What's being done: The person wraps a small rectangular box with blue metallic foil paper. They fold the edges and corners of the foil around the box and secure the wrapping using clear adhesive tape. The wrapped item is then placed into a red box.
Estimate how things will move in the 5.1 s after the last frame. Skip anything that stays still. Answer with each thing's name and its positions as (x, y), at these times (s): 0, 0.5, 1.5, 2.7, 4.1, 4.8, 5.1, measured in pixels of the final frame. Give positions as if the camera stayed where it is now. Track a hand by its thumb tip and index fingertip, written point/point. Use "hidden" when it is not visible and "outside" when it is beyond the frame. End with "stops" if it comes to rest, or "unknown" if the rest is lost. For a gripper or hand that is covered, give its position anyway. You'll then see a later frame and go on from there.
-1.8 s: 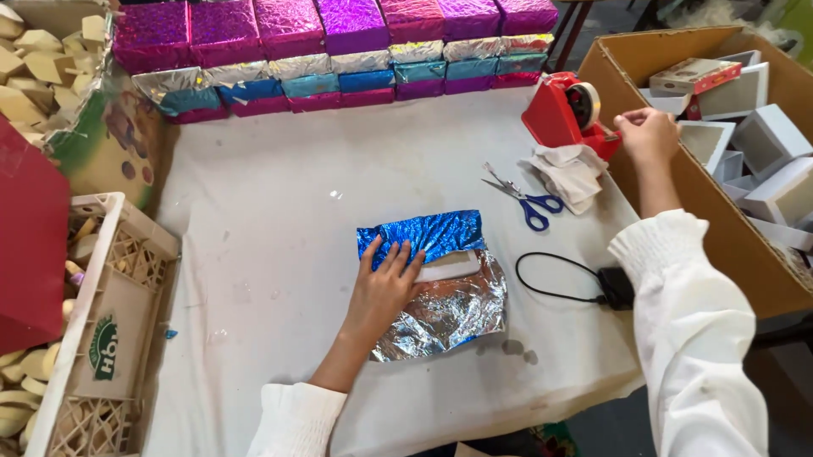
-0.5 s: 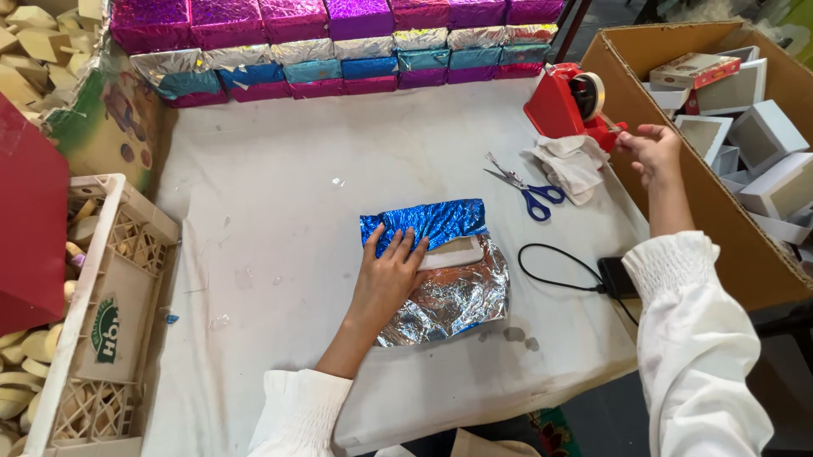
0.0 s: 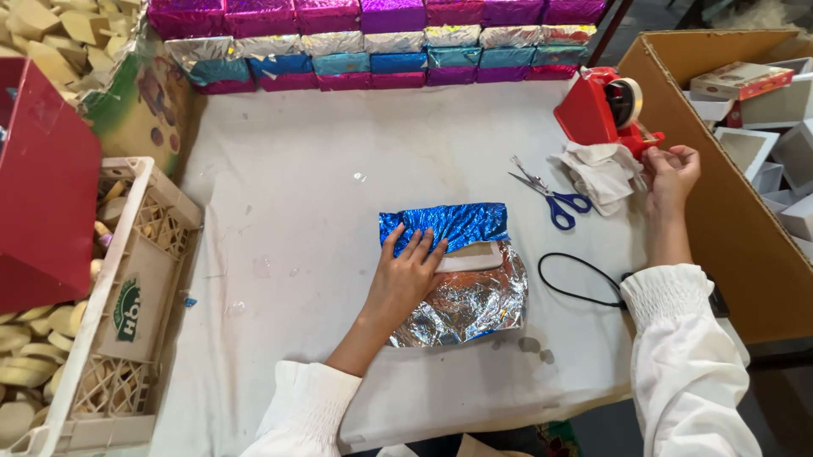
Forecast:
strip of clear tape: (648, 140) (646, 139) (642, 144) (642, 170) (436, 212) (428, 219) (430, 219)
left hand: (444, 275)/(443, 239) (442, 274)/(441, 239) (440, 273)/(440, 238) (440, 273)/(439, 238) (444, 272)/(442, 236) (425, 217)/(423, 196) (428, 219)/(421, 203)
right hand: (653, 146)/(674, 147) (650, 143)/(670, 143) (646, 147)/(669, 147) (655, 161)/(679, 155) (437, 223)/(438, 202) (434, 230)/(441, 221) (434, 230)/(442, 221)

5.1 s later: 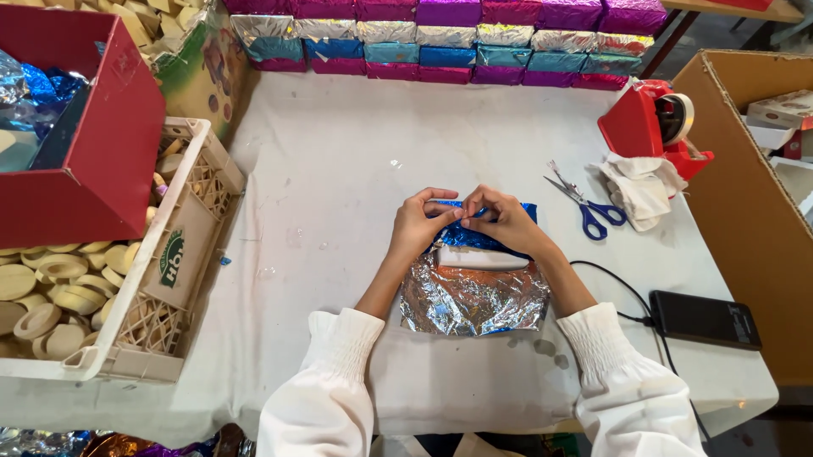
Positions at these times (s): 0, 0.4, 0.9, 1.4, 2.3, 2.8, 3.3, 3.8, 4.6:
strip of clear tape: (461, 212) (461, 212) (460, 209) (468, 211) (484, 194) (474, 217) (466, 221) (478, 211) (481, 230)
left hand: (460, 211)/(454, 195) (457, 211)/(450, 192) (455, 206)/(430, 191) (452, 216)/(444, 207) (472, 268)/(451, 240) stops
right hand: (464, 223)/(473, 215) (465, 223)/(474, 214) (467, 218)/(472, 207) (469, 210)/(479, 201) (488, 194)/(498, 186) (469, 215)/(482, 210) (467, 224)/(476, 214) (472, 216)/(487, 206) (495, 232)/(480, 227)

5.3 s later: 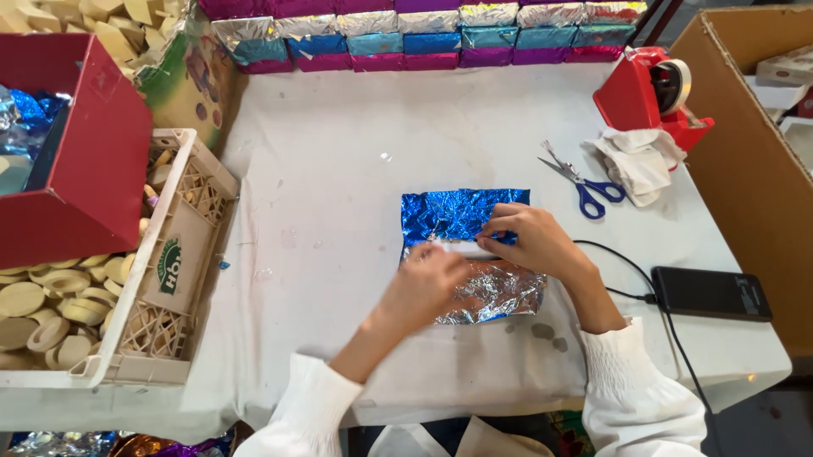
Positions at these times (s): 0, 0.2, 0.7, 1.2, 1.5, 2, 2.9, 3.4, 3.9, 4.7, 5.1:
blue metallic foil sheet: (470, 255) (473, 255) (480, 230) (475, 226) stops
left hand: (477, 301)/(474, 267) (477, 335)/(463, 315) (484, 254)/(473, 249) (477, 240)/(460, 217) (425, 262)/(409, 196) (428, 242)/(427, 227) (474, 258)/(470, 239) (472, 256)/(470, 239) stops
right hand: (483, 242)/(485, 238) (484, 243)/(489, 240) (500, 232)/(498, 236) (492, 236)/(501, 230) (490, 233)/(498, 228) (488, 228)/(496, 225) (544, 194)/(547, 173) (533, 253)/(543, 243) (557, 249)/(539, 226) (557, 235)/(554, 226) (555, 211)/(561, 192)

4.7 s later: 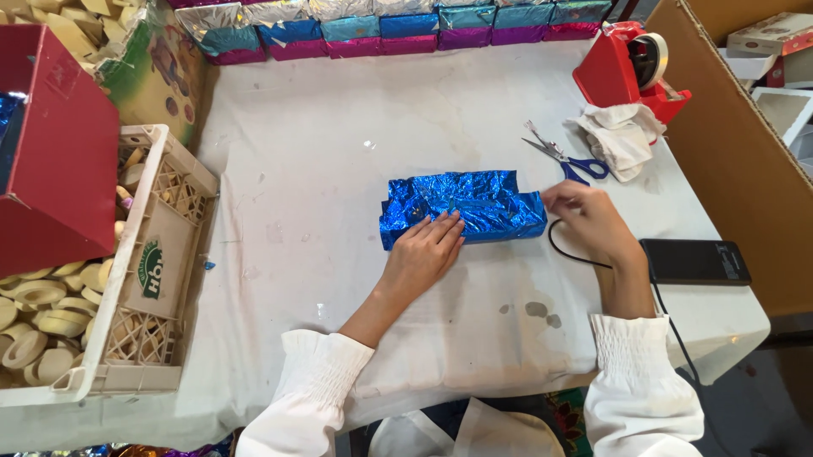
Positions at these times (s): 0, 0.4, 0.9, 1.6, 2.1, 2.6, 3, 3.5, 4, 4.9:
left hand: (461, 240)/(461, 225) (460, 238)/(460, 223) (452, 236)/(452, 218) (408, 251)/(379, 212) (393, 258)/(379, 218) (367, 231)/(363, 211) (472, 258)/(463, 219) (475, 257)/(457, 208) (435, 227)/(416, 193) (471, 251)/(459, 211)
right hand: (546, 214)/(542, 205) (543, 190)/(548, 171) (473, 232)/(471, 211) (472, 230)/(472, 208) (473, 231)/(472, 208) (473, 230)/(472, 208) (474, 233)/(473, 210) stops

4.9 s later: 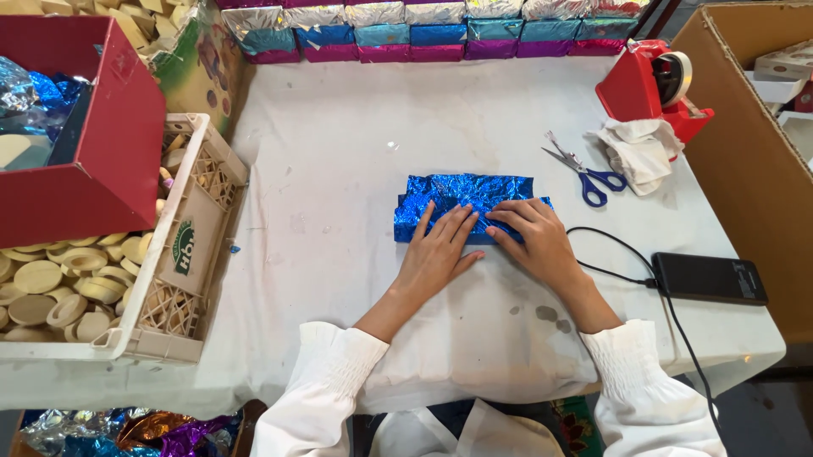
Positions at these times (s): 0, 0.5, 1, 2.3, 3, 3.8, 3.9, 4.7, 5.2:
strip of clear tape: hidden hidden hidden (694, 91) (697, 112) (698, 120) (696, 120) (747, 135) (492, 195)
right hand: (488, 231)/(489, 216) (637, 150)/(646, 137) (703, 101)/(725, 91) (707, 92)/(709, 93) (709, 120)/(727, 118) (699, 127)/(716, 126) (698, 125)/(715, 126) (747, 125)/(769, 124) (488, 214)/(496, 172)

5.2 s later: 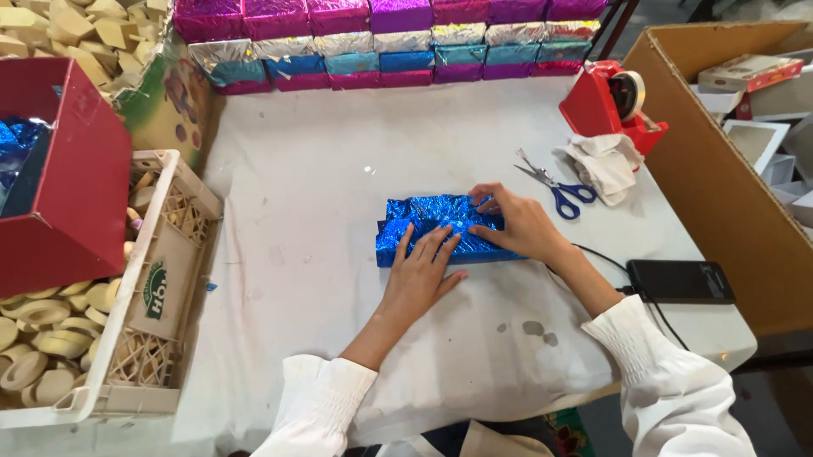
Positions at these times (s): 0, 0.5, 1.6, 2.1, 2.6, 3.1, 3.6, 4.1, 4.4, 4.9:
strip of clear tape: (473, 213) (471, 215) (484, 211) (486, 210) (493, 213) hidden hidden hidden hidden hidden
right hand: (470, 232)/(476, 191) (469, 232)/(474, 194) (488, 223)/(488, 211) (488, 223)/(494, 204) (506, 219)/(497, 209) (525, 213)/(509, 205) (649, 117)/(662, 114) (655, 120)/(666, 128) (666, 114)/(666, 118) (674, 107)/(673, 106)

